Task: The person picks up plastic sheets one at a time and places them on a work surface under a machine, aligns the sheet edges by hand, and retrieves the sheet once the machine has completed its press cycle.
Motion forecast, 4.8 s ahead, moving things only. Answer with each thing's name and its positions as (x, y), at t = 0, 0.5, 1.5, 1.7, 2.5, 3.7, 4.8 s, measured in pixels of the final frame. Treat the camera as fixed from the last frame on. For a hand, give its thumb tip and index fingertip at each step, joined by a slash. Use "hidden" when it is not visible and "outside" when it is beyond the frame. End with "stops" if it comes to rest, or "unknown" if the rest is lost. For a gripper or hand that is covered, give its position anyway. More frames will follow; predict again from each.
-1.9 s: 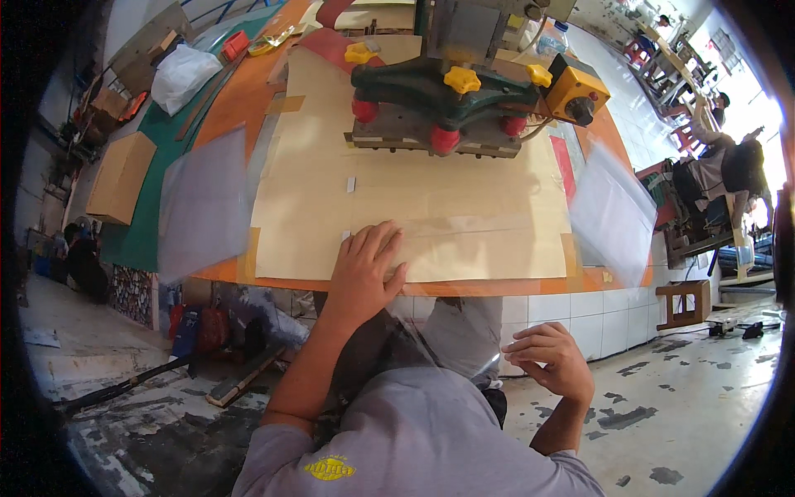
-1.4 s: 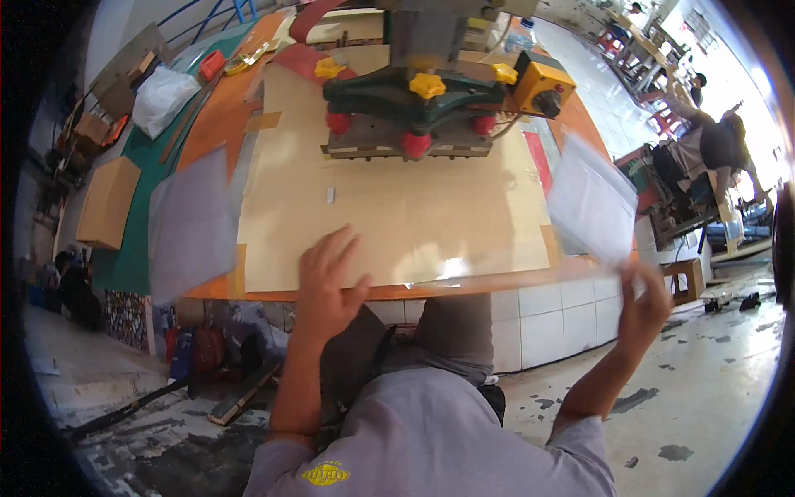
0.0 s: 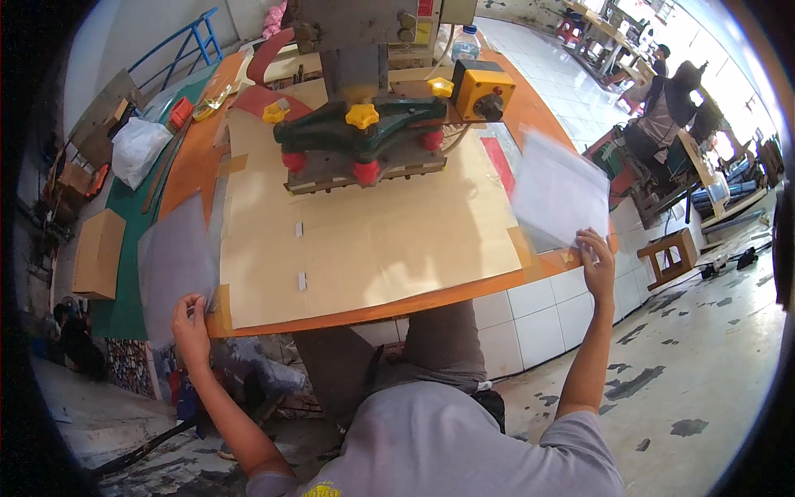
clear plastic sheet: (178, 268) (181, 265) (386, 279) (399, 273) (385, 119) (413, 134) (409, 135)
left hand: (197, 297)/(195, 296) (150, 282)/(152, 282) (332, 284)/(291, 249) (320, 259)/(293, 222) (198, 76)/(222, 71) (251, 80)/(265, 78) (249, 84)/(259, 90)
right hand: (586, 247)/(579, 236) (486, 297)/(490, 273) (467, 310)/(455, 303) (480, 283)/(474, 270) (575, 78)/(560, 72) (582, 102)/(569, 97) (580, 104)/(570, 101)

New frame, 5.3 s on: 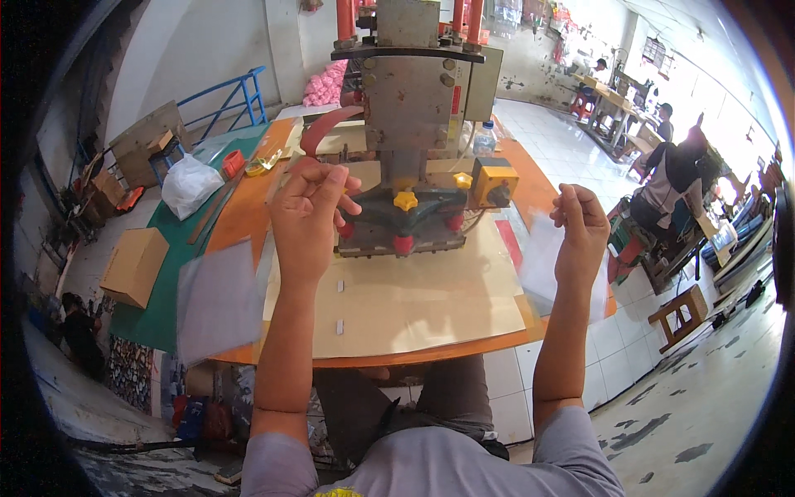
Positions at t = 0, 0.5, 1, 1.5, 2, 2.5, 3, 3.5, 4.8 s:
clear plastic sheet: (445, 221) (436, 252) (422, 309) (426, 317) (425, 317) (421, 317) (422, 317) (415, 321) (416, 322)
left hand: (339, 167)/(345, 169) (325, 209)/(330, 210) (368, 316)/(358, 299) (406, 347)/(395, 319) (403, 341)/(390, 313) (402, 341)/(389, 312) (401, 341)/(389, 311) (341, 361)/(334, 348) (311, 370)/(295, 351)
right hand: (566, 186)/(558, 185) (569, 215)/(563, 213) (478, 283)/(484, 276) (501, 292)/(503, 286) (504, 295)/(503, 292) (501, 297)/(501, 295) (500, 297)/(501, 295) (495, 311)/(496, 310) (496, 309)/(497, 314)

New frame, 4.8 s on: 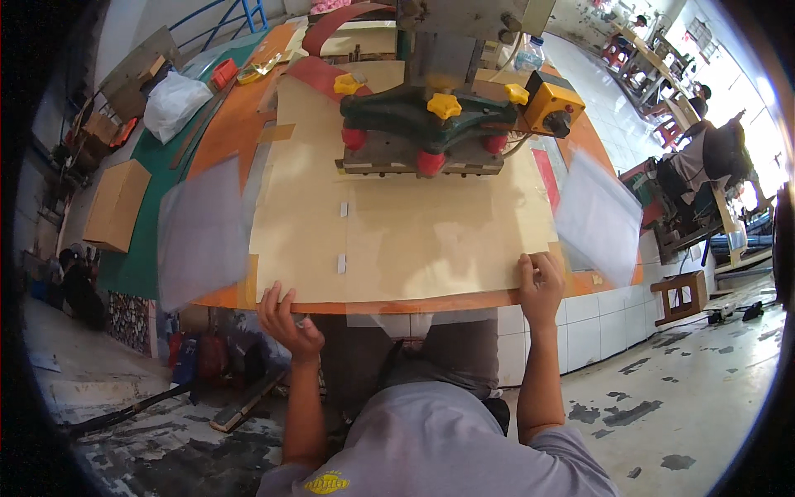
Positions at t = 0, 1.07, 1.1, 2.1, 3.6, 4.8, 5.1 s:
left hand: (305, 314)/(287, 289) (342, 183)/(346, 169) (342, 182)/(346, 169) (346, 182)/(346, 171) (370, 206)/(367, 185) (391, 220)/(399, 183) (390, 218)/(395, 185)
right hand: (524, 253)/(525, 258) (486, 183)/(496, 162) (485, 183)/(495, 163) (485, 183)/(488, 166) (472, 197)/(470, 183) (430, 228)/(425, 184) (445, 216)/(443, 179)

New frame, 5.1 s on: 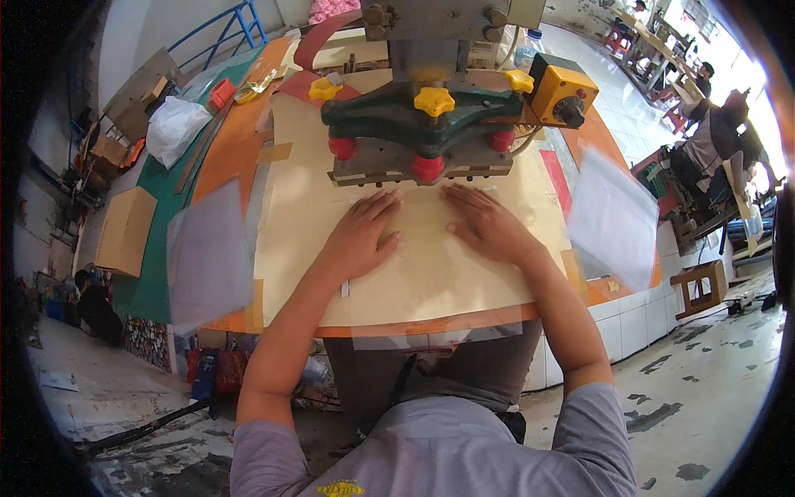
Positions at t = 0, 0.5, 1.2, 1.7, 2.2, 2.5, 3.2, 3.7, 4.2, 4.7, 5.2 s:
clear plastic sheet: (432, 266) (433, 269) (431, 252) stops
left hand: (395, 234)/(398, 199) (369, 247)/(361, 224) (371, 283)/(359, 249) (370, 283)/(357, 248) (367, 283)/(356, 251) (367, 282)/(357, 250) (365, 281)/(356, 249) (366, 280)/(356, 251) (360, 281)/(351, 262) stops
right hand: (451, 229)/(448, 189) (495, 223)/(496, 210) (500, 257)/(500, 228) (499, 254)/(499, 226) (503, 251)/(505, 230) unknown

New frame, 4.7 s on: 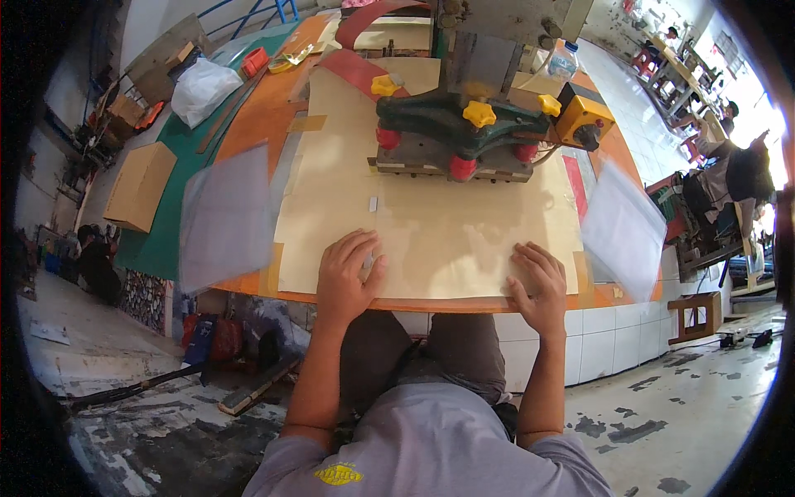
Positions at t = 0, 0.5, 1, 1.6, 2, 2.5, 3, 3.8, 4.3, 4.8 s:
clear plastic sheet: (452, 236) (451, 237) (452, 235) (454, 242) (525, 252) (691, 204) (623, 232) (626, 231) (632, 234) hidden
left hand: (381, 256)/(375, 238) (381, 255)/(375, 238) (381, 256)/(376, 238) (375, 255)/(372, 237) (370, 253)/(369, 233) (364, 252)/(366, 235) (365, 251)/(367, 237) (309, 250)/(303, 230) (255, 264)/(250, 243) (242, 252)/(241, 252)
right hand: (513, 274)/(519, 255) (487, 309)/(498, 262) (506, 285)/(507, 265) (506, 282)/(496, 265) (617, 280)/(613, 264) (727, 213)/(728, 201) (635, 291)/(634, 276) (625, 294)/(633, 276) (533, 307)/(540, 280) (531, 307)/(538, 282)

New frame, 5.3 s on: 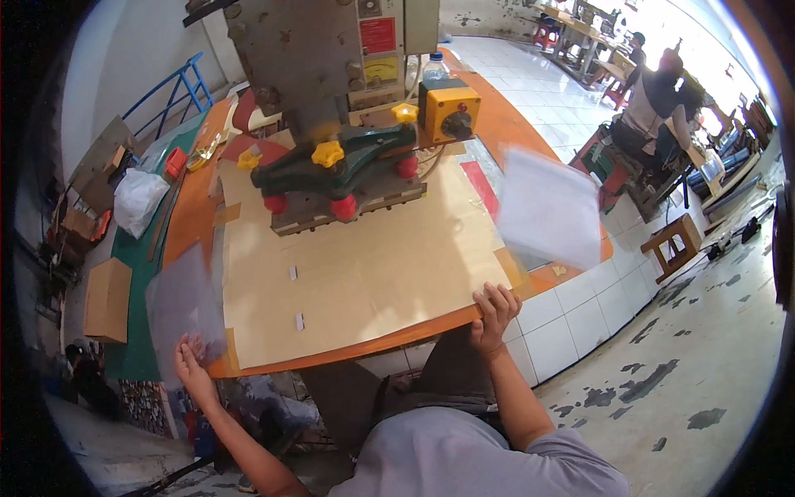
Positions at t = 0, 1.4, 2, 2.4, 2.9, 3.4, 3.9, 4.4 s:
clear plastic sheet: (186, 311) (387, 319) (389, 299) (391, 301) (383, 274) stops
left hand: (183, 338)/(189, 336) (457, 402)/(472, 379) (350, 320)/(326, 288) (323, 300)/(300, 270) (269, 235)/(278, 230) (275, 237)/(283, 232) (276, 237)/(283, 232) (280, 256)/(283, 244)
right hand: (475, 316)/(476, 290) (428, 295)/(438, 262) (438, 287)/(443, 255) (469, 266)/(478, 225) (489, 194)/(484, 192) (485, 192)/(480, 192) (482, 196)/(477, 197) (488, 198)/(483, 200)

